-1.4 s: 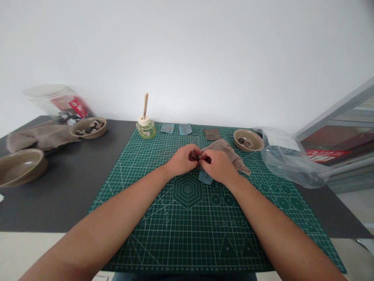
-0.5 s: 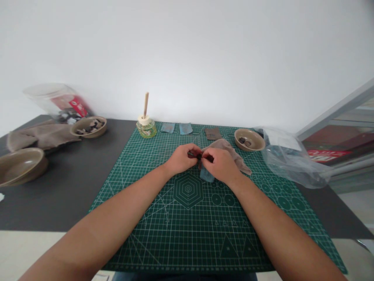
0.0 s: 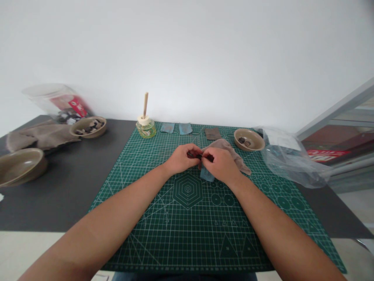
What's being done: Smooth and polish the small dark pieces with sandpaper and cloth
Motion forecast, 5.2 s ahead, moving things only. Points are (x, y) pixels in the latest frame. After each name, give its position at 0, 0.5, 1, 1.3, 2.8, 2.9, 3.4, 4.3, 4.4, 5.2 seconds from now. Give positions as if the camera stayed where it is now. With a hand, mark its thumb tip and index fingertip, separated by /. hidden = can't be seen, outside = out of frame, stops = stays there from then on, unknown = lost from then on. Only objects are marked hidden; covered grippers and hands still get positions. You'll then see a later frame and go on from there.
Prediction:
small dark piece: (198, 156) (199, 156) (198, 156) (199, 156) (206, 158) (207, 155) (261, 133) hidden hidden hidden
blue sandpaper sheet: (206, 173) (208, 172) (206, 173) (207, 173) hidden hidden (211, 164) stops
left hand: (198, 162)/(202, 155) (198, 162)/(201, 155) (197, 162)/(201, 156) (198, 162)/(202, 156) (205, 157)/(200, 158) (205, 154)/(201, 158) (206, 156)/(202, 160) (196, 150)/(195, 152) (187, 145)/(186, 146) unknown
right hand: (204, 158)/(202, 161) (206, 156)/(204, 159) (204, 158)/(202, 160) (205, 157)/(203, 159) (200, 159)/(198, 157) (204, 155)/(202, 152) (255, 134)/(259, 129) (208, 159)/(203, 152) stops

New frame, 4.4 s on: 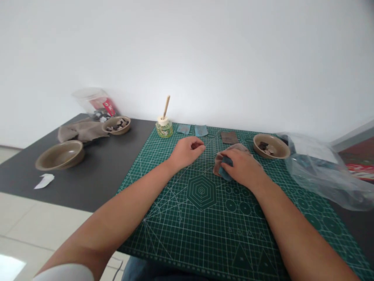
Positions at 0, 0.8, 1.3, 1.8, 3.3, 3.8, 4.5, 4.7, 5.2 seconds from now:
small dark piece: hidden hidden hidden (150, 120) (216, 159) stops
blue sandpaper sheet: (226, 169) (226, 168) (226, 168) (227, 171) (226, 175) (226, 176) (225, 176) (225, 176) (222, 176)
right hand: (224, 162)/(219, 155) (224, 161)/(219, 156) (224, 161)/(219, 156) (229, 162)/(220, 156) (219, 161)/(217, 158) (219, 162)/(217, 156) (217, 162)/(216, 156) stops

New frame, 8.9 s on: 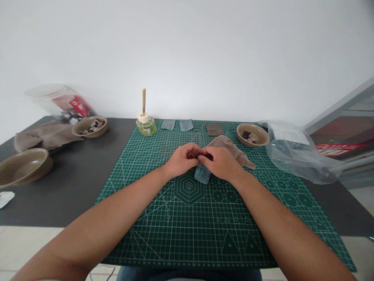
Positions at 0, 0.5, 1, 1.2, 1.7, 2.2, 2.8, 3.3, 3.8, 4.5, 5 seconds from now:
blue sandpaper sheet: (203, 172) (202, 172) (203, 172) (202, 172) (203, 172) (203, 170) (208, 155) (199, 131) stops
dark brown sandpaper sheet: (214, 130) (214, 130) (214, 130) (214, 130) (214, 130) (214, 130) (214, 130) (210, 128) (207, 127) (214, 125) (209, 152)
right hand: (199, 157)/(201, 160) (199, 157)/(202, 161) (200, 157)/(202, 161) (199, 157)/(202, 161) (199, 157)/(202, 161) (200, 156)/(199, 157) (213, 145)/(209, 144) (203, 123)/(198, 121) (212, 132)/(208, 122) (223, 124)/(218, 115) (212, 146)/(212, 143)

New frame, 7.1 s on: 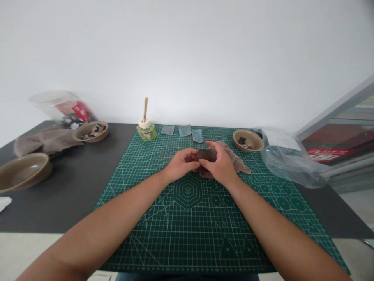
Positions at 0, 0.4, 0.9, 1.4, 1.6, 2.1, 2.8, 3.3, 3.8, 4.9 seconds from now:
right hand: (201, 160)/(205, 143) (202, 159)/(207, 142) (202, 161)/(206, 144) (202, 161)/(206, 147) (202, 161)/(207, 148) (206, 163)/(208, 149) (205, 156)/(208, 146) (200, 160)/(206, 147) (201, 158)/(205, 147) (197, 160)/(198, 156)

